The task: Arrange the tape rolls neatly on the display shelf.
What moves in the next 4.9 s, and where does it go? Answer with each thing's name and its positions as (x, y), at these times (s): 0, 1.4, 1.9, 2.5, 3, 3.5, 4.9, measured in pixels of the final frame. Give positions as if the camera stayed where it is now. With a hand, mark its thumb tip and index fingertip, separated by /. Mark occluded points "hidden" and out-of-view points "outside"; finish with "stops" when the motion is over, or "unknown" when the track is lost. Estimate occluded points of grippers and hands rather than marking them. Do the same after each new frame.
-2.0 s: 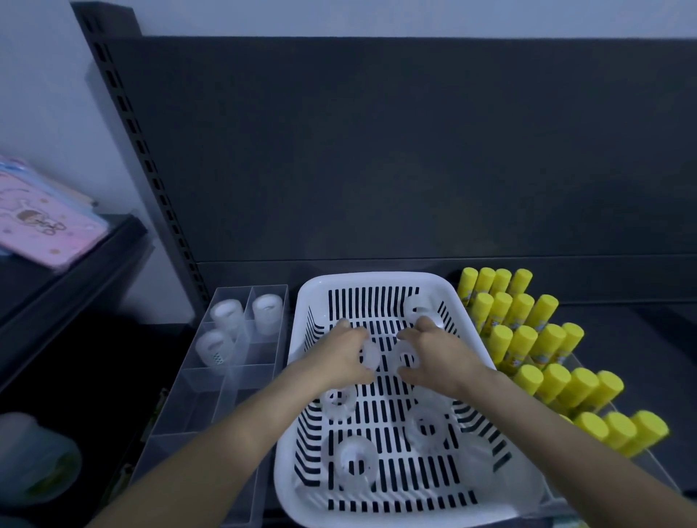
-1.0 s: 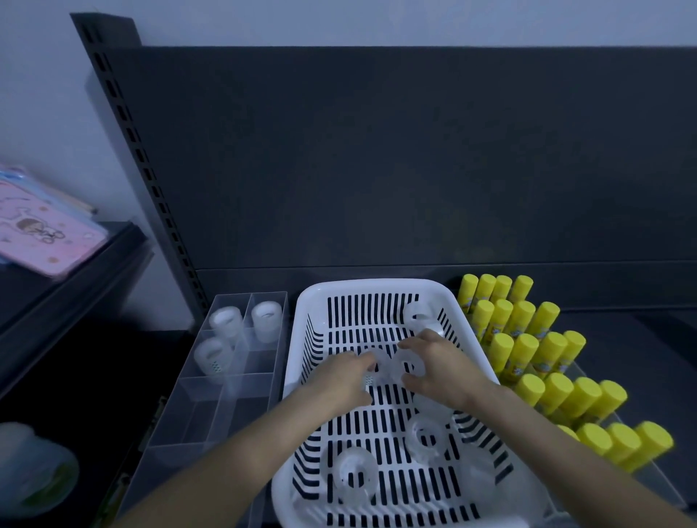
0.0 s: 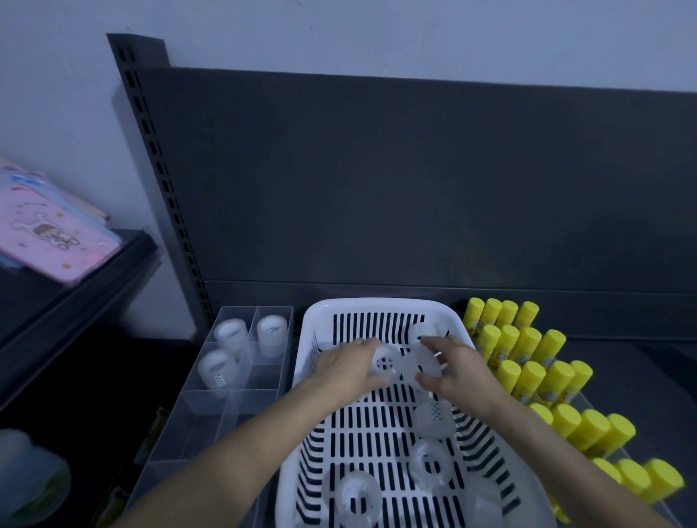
clear tape roll: hidden hidden (185, 370) (202, 400) (198, 436) stops
clear tape roll: (419, 366) (245, 381) hidden hidden hidden hidden hidden
clear tape roll: (386, 363) (214, 354) (247, 368) (253, 365) stops
clear tape roll: (357, 499) (357, 499) (357, 499) (357, 499) (357, 499) (363, 499) (373, 417)
clear tape roll: (431, 464) (431, 464) (431, 464) (431, 464) (431, 464) (431, 464) (403, 422)
left hand: (392, 374)/(385, 345) (233, 374)/(230, 333) (207, 383)/(189, 364) (190, 417)/(212, 373) (219, 401)/(215, 392) outside/(383, 466) (371, 433)/(371, 407)
right hand: (412, 369)/(418, 332) (214, 372)/(223, 350) (256, 376)/(258, 349) (258, 356)/(259, 331) (313, 349)/(312, 334) (438, 411)/(432, 378) (405, 429)/(424, 429)

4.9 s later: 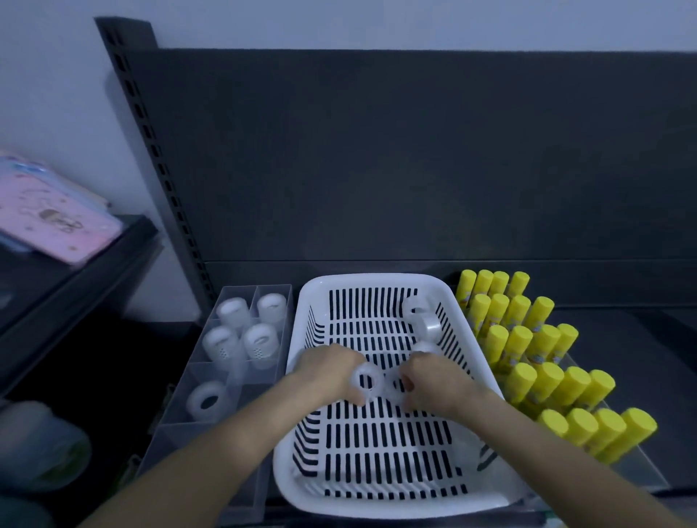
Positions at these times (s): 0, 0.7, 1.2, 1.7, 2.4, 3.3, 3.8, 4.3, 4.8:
clear tape roll: (368, 381) (216, 334) (150, 386) (177, 377) (198, 393) stops
clear tape roll: (396, 384) (278, 335) (234, 396) (232, 408) hidden hidden hidden hidden hidden
clear tape roll: hidden hidden hidden hidden (119, 392) (254, 389) stops
clear tape roll: (425, 351) (425, 351) (425, 351) (425, 351) (425, 351) (425, 351) (425, 351) (431, 355) (367, 353)
clear tape roll: (465, 449) (465, 449) (465, 449) (465, 449) (465, 449) (465, 449) (465, 449) (462, 412) (430, 361)
left hand: (367, 396)/(367, 374) (231, 356)/(226, 318) (161, 409)/(162, 380) (186, 398)/(188, 352) (149, 400)/(139, 372) (245, 400)/(239, 387) (367, 368)/(366, 336) (441, 372)/(431, 340) (377, 365)/(373, 328)
right hand: (399, 392)/(416, 390) (279, 351)/(283, 323) (244, 405)/(254, 377) (178, 404)/(160, 345) (205, 399)/(210, 377) (335, 344)/(337, 337) (439, 403)/(436, 383) (469, 415)/(434, 365) (427, 378)/(420, 332)

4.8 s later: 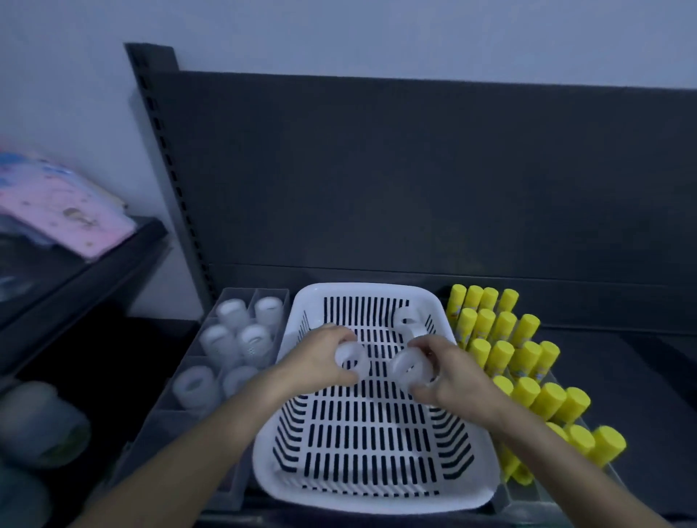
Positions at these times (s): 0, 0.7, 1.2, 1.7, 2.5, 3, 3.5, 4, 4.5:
clear tape roll: (352, 358) (148, 422) (169, 455) hidden hidden hidden hidden hidden hidden
clear tape roll: (409, 369) (220, 394) (219, 407) (158, 448) hidden hidden (164, 447) stops
clear tape roll: (407, 319) (407, 319) (407, 319) (407, 319) (407, 319) (409, 312) (381, 317) (208, 386) (222, 459)
clear tape roll: (414, 332) (414, 332) (414, 332) (414, 332) hidden hidden (410, 336) (306, 374) (261, 398)
left hand: (359, 370)/(360, 335) (154, 438)/(167, 403) (172, 468)/(180, 419) (133, 452)/(147, 420) (287, 346)/(297, 336) (381, 323)/(414, 303) (376, 326)/(379, 308) (213, 411)/(220, 372) (222, 470)/(223, 431)
right hand: (405, 385)/(403, 341) (208, 418)/(216, 378) (214, 429)/(210, 389) (152, 460)/(158, 420) (365, 346)/(372, 321) (418, 343)/(408, 311) (408, 341)/(413, 314) (302, 390)/(305, 363) (254, 415)/(258, 379)

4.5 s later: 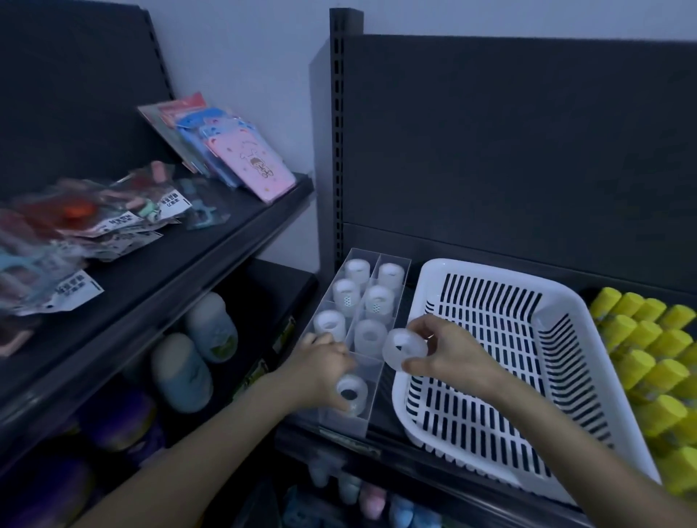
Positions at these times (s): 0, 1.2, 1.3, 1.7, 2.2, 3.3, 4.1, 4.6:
white slotted plastic basket: (512, 370) (512, 370) (512, 370) (512, 370) (498, 369) hidden hidden hidden
clear tape roll: (404, 348) (346, 389) (346, 389) (347, 408) hidden hidden hidden hidden
left hand: (356, 401)/(354, 370) (324, 376)/(339, 356) (326, 373)/(338, 356) (380, 344)/(371, 366) (417, 330)/(417, 335) unknown
right hand: (397, 362)/(400, 332) (349, 404)/(346, 366) (350, 400)/(350, 364) (470, 367)/(470, 334) (602, 413)/(580, 376) unknown

